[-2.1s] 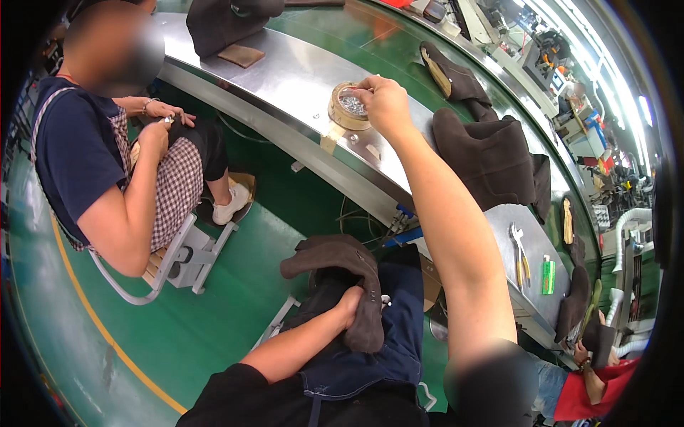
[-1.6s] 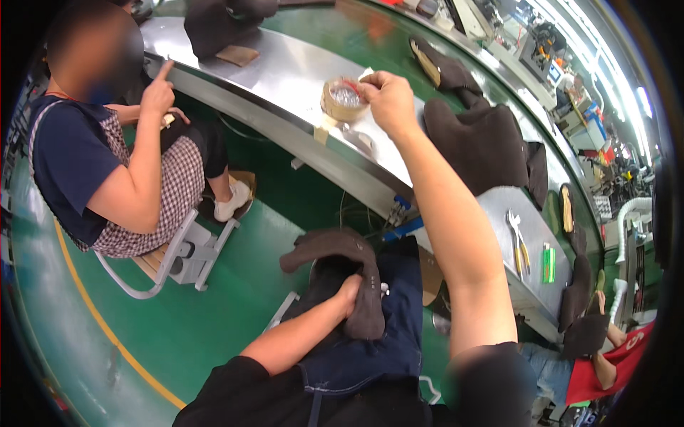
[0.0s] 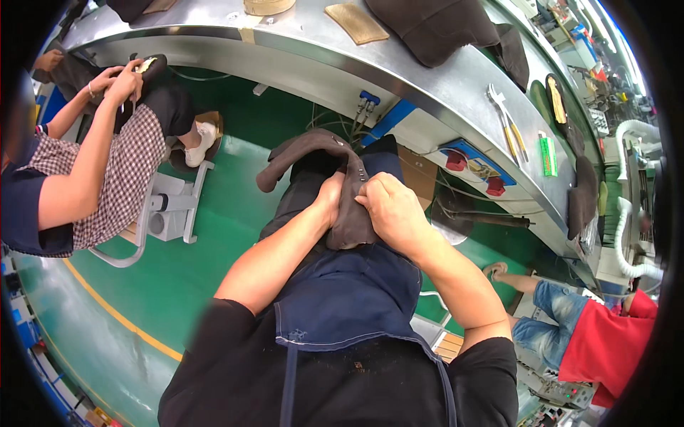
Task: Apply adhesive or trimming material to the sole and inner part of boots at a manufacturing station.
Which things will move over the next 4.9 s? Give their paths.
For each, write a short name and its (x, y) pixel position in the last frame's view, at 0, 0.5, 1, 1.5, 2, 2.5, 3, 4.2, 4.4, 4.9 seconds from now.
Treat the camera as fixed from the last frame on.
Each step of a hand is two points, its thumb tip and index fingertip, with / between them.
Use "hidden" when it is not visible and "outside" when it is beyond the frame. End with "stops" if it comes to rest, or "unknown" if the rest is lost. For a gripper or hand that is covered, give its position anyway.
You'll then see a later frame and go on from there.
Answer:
dark brown suede boot: (347, 184) (350, 185) (351, 184) (351, 188) (349, 178) (350, 173) (330, 171) (337, 187) (340, 190) (346, 200)
yellow-handled lasting pliers: (504, 122) (504, 122) (507, 118) (406, 191) (370, 202) (369, 202) (368, 185) (366, 202) (371, 197) (372, 192)
left hand: (347, 170)/(362, 174) (350, 169)/(360, 173) (351, 171)/(361, 174) (354, 172)/(368, 175) (352, 174)/(371, 176) (352, 170)/(369, 173) (329, 140)/(346, 153) (335, 142)/(355, 149) (342, 143)/(360, 151) (349, 148)/(364, 159)
right hand: (360, 200)/(367, 195) (475, 128)/(498, 109) (511, 130)/(519, 123) (428, 229)/(408, 190) (408, 232)/(379, 203) (404, 229)/(376, 199) (332, 238)/(364, 189) (364, 220)/(354, 211) (364, 219)/(351, 213) (366, 210)/(371, 208)

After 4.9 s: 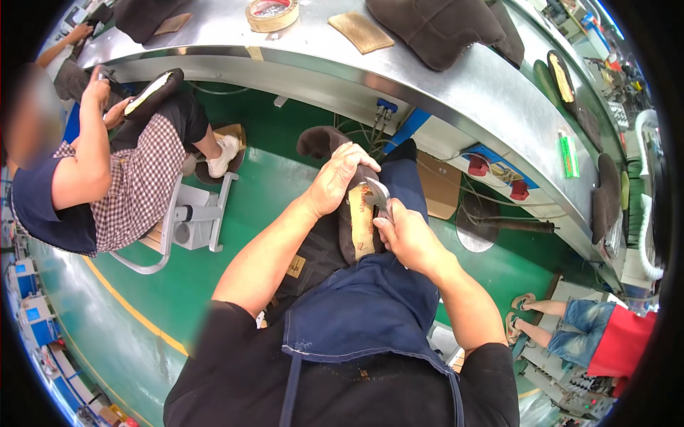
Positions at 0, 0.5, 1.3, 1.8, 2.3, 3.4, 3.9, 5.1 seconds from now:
dark brown suede boot: (356, 211) (358, 211) (361, 211) (354, 205) (355, 211) (491, 264) (473, 258) (391, 225)
yellow-handled lasting pliers: (379, 203) (377, 205) (398, 190) (372, 177) (406, 188) hidden hidden (424, 261)
left hand: (355, 160)/(374, 170) (358, 166)/(376, 175) (368, 193)/(380, 170) (365, 192)/(379, 159) (360, 212)/(373, 170) (371, 185)/(374, 191) (368, 196)/(376, 198) (360, 218)/(355, 215)
right hand: (378, 221)/(383, 218) (377, 225)/(386, 217) (393, 219)/(401, 180) (383, 206)/(383, 170) (365, 228)/(388, 196) (528, 305)/(514, 284) (508, 293)/(490, 274) (406, 225)/(403, 211)

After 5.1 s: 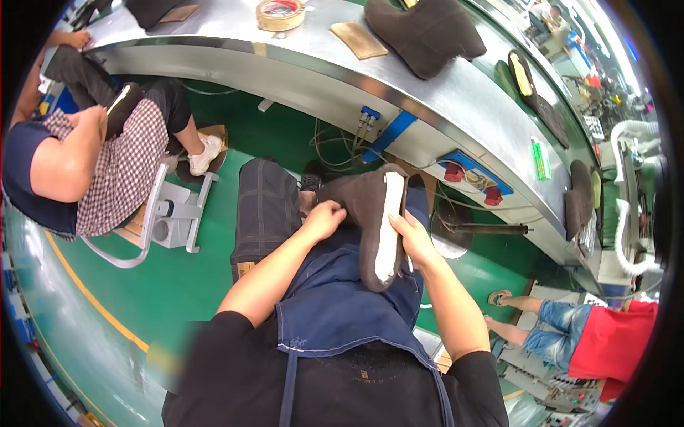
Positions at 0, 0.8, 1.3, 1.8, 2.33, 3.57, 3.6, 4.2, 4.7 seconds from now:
dark brown suede boot: (374, 219) (363, 229) (360, 228) (362, 221) (361, 226) (360, 228) (360, 228) (360, 227) (359, 218)
yellow-handled lasting pliers: (407, 251) (380, 266) (396, 227) (374, 223) (380, 242) (399, 180) (397, 171) (376, 172) (378, 187)
left hand: (343, 212)/(337, 210) (371, 228)/(347, 206) (349, 214)/(346, 211) (361, 240)/(342, 209) (366, 199)/(363, 181) (369, 206)/(369, 180) (369, 206)/(368, 182) (368, 211)/(371, 194) (366, 251)/(364, 206)
right hand: (391, 215)/(386, 204) (372, 227)/(371, 216) (409, 247)/(392, 230) (389, 240)/(395, 235) (382, 254)/(372, 257) (413, 206)/(407, 187) (409, 198)/(400, 172) (402, 201)/(379, 163) (394, 217)/(377, 178)

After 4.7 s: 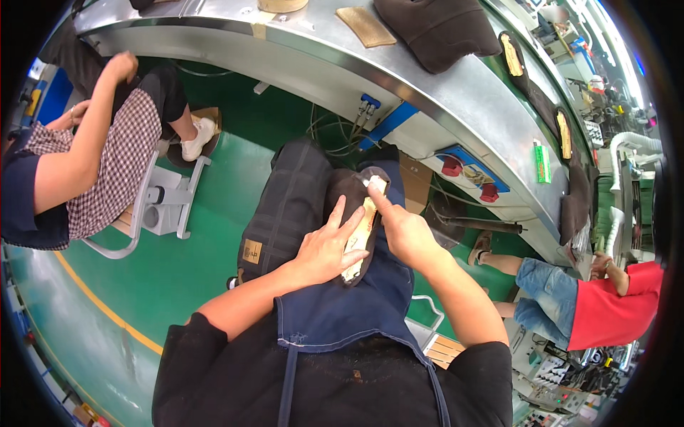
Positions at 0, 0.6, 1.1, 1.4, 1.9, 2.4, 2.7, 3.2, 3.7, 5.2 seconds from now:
dark brown suede boot: (355, 219) (357, 222) (361, 225) (378, 218) (405, 192) (405, 190) (406, 191) (405, 194) (407, 198) (397, 191)
yellow-handled lasting pliers: (376, 190) (347, 232) (416, 230) (446, 228) (446, 209) (440, 214) (437, 211) (433, 203) (435, 182) (402, 175)
left hand: (362, 252)/(361, 207) (357, 266)/(352, 242) (363, 249)/(366, 241) (386, 228)/(385, 250) (407, 191)/(402, 172) (409, 177)/(393, 176) (407, 196)/(399, 173) (391, 213)/(406, 178) (392, 211)/(407, 185) (374, 209)/(364, 155)
right hand: (390, 219)/(375, 181) (380, 263)/(352, 228) (397, 253)/(417, 217) (423, 249)/(435, 225) (428, 228)/(434, 214) (434, 242)/(423, 216) (431, 228)/(418, 211) (425, 227)/(428, 228) (437, 214)/(433, 176) (410, 221)/(404, 174)

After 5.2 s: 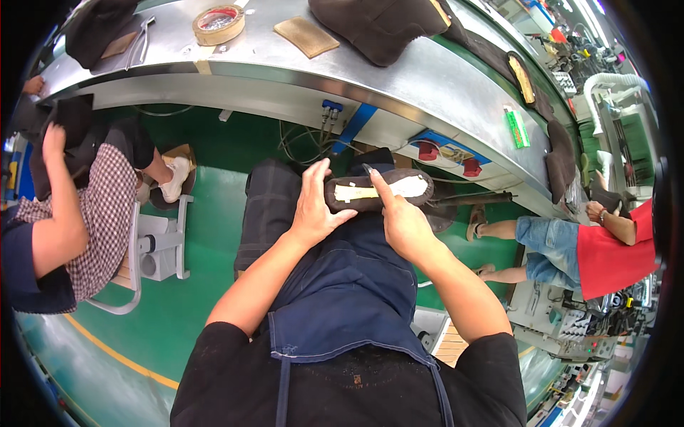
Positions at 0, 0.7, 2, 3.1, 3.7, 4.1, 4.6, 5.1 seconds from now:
dark brown suede boot: (374, 190) (365, 198) (378, 218) (394, 224) (187, 153) outside (432, 34) outside
yellow-handled lasting pliers: (372, 176) (369, 185) (489, 130) stops
dark brown suede boot: (376, 26) (376, 26) (376, 26) (376, 26) (376, 26) (376, 26) (376, 26) outside
left hand: (355, 213)/(333, 162) (352, 223)/(346, 181) (357, 210)/(357, 181) (381, 255)/(384, 191) (212, 176)/(231, 122) outside outside (313, 14)/(303, 10)
right hand: (394, 216)/(378, 172) (385, 213)/(374, 169) (447, 140)/(459, 113) (436, 277)/(455, 202) (450, 67)/(434, 57) (484, 34)/(435, 11) (463, 26)/(461, 19) outside

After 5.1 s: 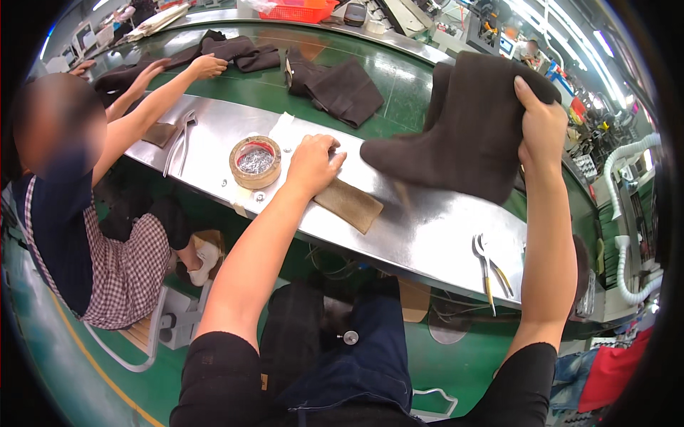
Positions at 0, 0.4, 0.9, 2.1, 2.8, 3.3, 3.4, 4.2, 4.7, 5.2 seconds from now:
dark brown suede boot: (470, 133) (420, 63) (397, 69) stops
dark brown suede boot: (438, 96) (421, 63) (397, 69) stops
dark brown zippered suede boot: (338, 88) (338, 88) (338, 88) (353, 26) (352, 146) (345, 148) (342, 148) (348, 143) (323, 167) (328, 184)
dark brown suede boot: (478, 150) (478, 150) (478, 150) (478, 150) (478, 150) (451, 134) (451, 130) (487, 116) (564, 218) (435, 379)
left hand: (342, 156)/(334, 148) (345, 164)/(339, 153) (336, 163)/(331, 151) (346, 169)/(335, 132) (377, 190)/(357, 158) (374, 194)/(355, 174) (373, 196)/(355, 178) (385, 190)/(363, 155) (384, 209)/(353, 166) (367, 380)/(395, 333)
right hand: (513, 77)/(508, 72) (440, 49)/(438, 54) (364, 100)/(372, 107) outside (453, 133)/(445, 137) (459, 125)/(446, 136) (460, 124)/(444, 131) (528, 102)/(525, 99) (632, 240)/(641, 208) (492, 389)/(493, 376)

